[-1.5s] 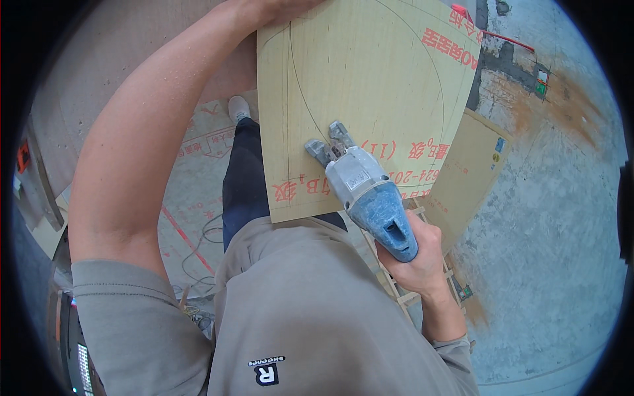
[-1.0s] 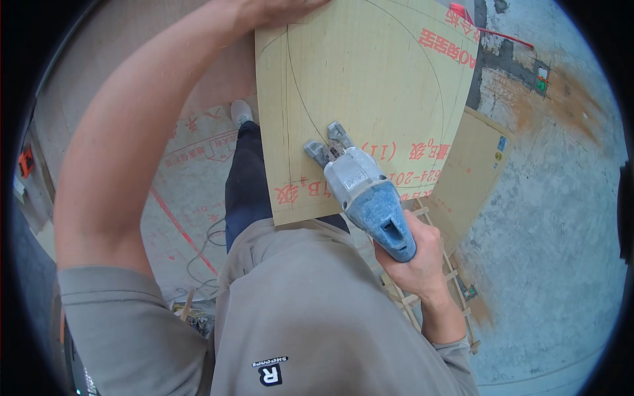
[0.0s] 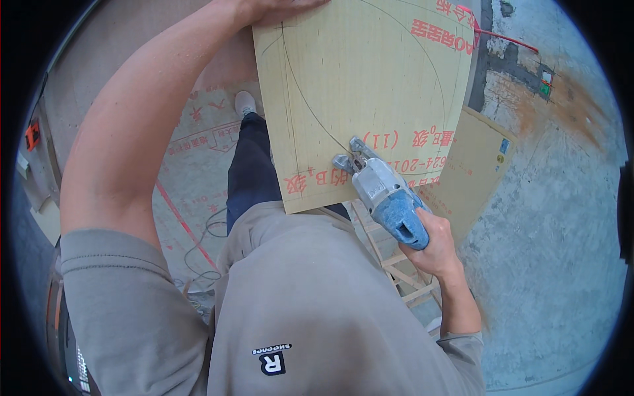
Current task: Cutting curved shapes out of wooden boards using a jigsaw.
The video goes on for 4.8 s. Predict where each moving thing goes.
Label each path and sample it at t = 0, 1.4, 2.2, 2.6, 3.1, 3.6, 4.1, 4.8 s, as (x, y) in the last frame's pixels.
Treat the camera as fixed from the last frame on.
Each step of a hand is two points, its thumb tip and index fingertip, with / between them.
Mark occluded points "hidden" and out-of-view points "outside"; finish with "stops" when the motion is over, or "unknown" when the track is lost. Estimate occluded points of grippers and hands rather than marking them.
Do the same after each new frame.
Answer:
blue and silver jigsaw: (385, 195) (376, 188) (375, 186) (376, 189) (371, 183) (370, 182) (366, 181) (364, 181)
right hand: (399, 239)/(408, 227) (393, 234)/(398, 223) (393, 234)/(396, 221) (393, 236)/(395, 224) (387, 234)/(390, 221) (386, 234)/(389, 221) (383, 234)/(387, 222) (381, 232)/(385, 220)

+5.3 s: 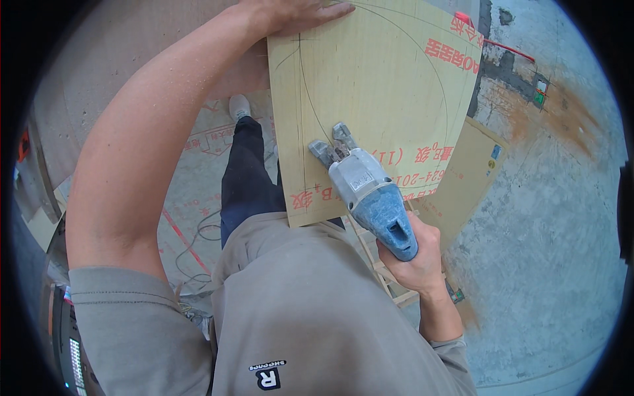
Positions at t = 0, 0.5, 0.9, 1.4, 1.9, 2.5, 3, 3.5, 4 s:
plywood board with pencilled curves: (372, 107) (373, 108) (367, 110) (361, 115) stops
left hand: (346, 6)/outside (350, 5)/outside (340, 11)/outside (321, 22)/outside stops
right hand: (382, 242)/(387, 231) (381, 242)/(384, 230) (382, 242)/(385, 230) (384, 245)/(386, 234) (379, 244)/(382, 235) (377, 247)/(379, 236) (376, 249)/(377, 234) stops

